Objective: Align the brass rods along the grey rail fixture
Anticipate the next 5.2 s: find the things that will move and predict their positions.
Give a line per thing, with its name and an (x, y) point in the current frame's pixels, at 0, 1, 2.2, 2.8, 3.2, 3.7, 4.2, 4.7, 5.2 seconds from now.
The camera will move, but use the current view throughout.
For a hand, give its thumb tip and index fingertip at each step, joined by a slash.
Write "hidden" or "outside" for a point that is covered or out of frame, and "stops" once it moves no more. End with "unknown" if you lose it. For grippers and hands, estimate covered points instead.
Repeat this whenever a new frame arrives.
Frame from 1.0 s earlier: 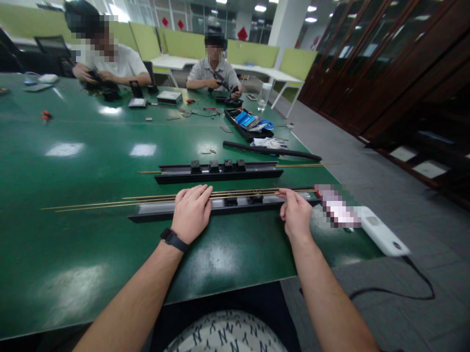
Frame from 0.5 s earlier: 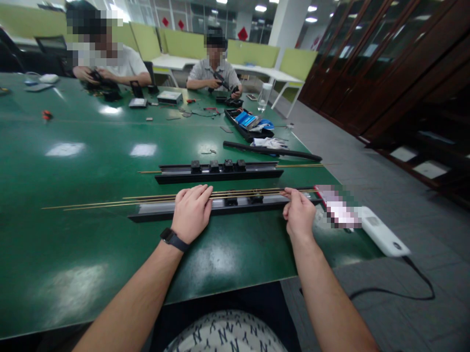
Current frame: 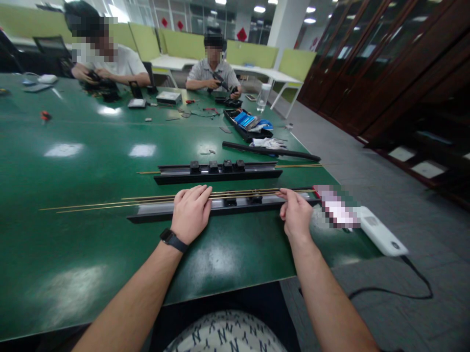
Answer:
right hand: (288, 189)/(280, 189) (284, 188)/(276, 190) (285, 189)/(278, 189) (281, 190)/(272, 190) (287, 189)/(279, 189) (292, 188)/(284, 189) (292, 188)/(285, 188) (297, 188)/(290, 188) (299, 188)/(292, 188)

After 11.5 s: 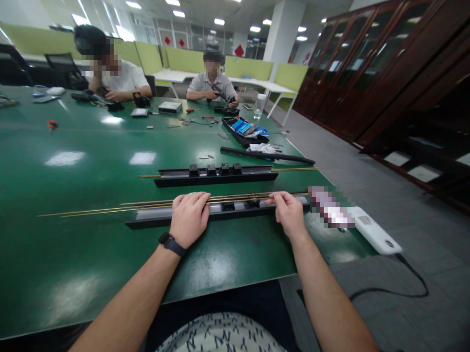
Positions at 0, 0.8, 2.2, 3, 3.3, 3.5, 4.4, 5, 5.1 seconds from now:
long thin brass rod: (216, 201) (218, 202) (215, 201) (225, 201) (224, 201) (220, 201) (215, 201) (224, 201) (225, 201)
right hand: (274, 192)/(270, 197) (278, 191)/(272, 195) (273, 193)/(267, 197) (285, 193)/(281, 194) (282, 193)/(278, 196) (277, 193)/(273, 197) (274, 193)/(269, 197) (283, 192)/(278, 195) (284, 192)/(280, 195)

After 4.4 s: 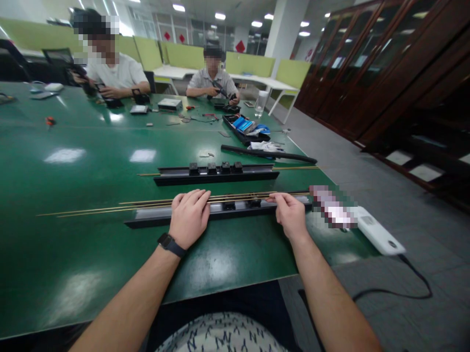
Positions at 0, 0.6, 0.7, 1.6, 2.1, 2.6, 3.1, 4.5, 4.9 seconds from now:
long thin brass rod: (216, 200) (224, 200) (226, 200) (221, 201) (215, 201) (220, 201) (227, 200) (217, 201) (217, 201)
right hand: (276, 193)/(270, 196) (285, 191)/(280, 194) (286, 192)/(281, 194) (280, 192)/(276, 196) (274, 193)/(268, 196) (280, 192)/(275, 195) (287, 192)/(282, 194) (276, 192)/(271, 196) (277, 192)/(272, 195)

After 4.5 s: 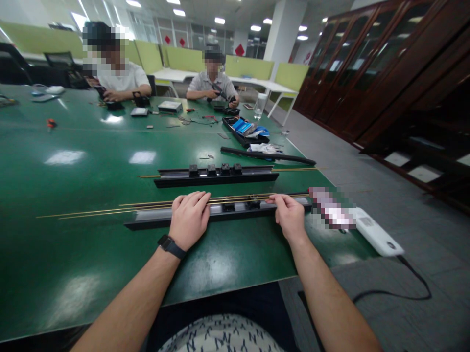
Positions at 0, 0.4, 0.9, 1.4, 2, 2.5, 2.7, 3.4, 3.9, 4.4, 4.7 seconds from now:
long thin brass rod: (217, 202) (217, 202) (220, 201) (225, 201) (224, 202) (222, 202) (220, 202) (216, 202) (220, 202) stops
right hand: (275, 193)/(270, 197) (276, 194)/(271, 197) (279, 193)/(275, 196) (284, 193)/(278, 196) (283, 194)/(279, 196) (282, 194)/(278, 196) (280, 194)/(276, 196) (276, 194)/(271, 197) (280, 193)/(275, 196) (289, 193)/(283, 195) (282, 193)/(277, 196)

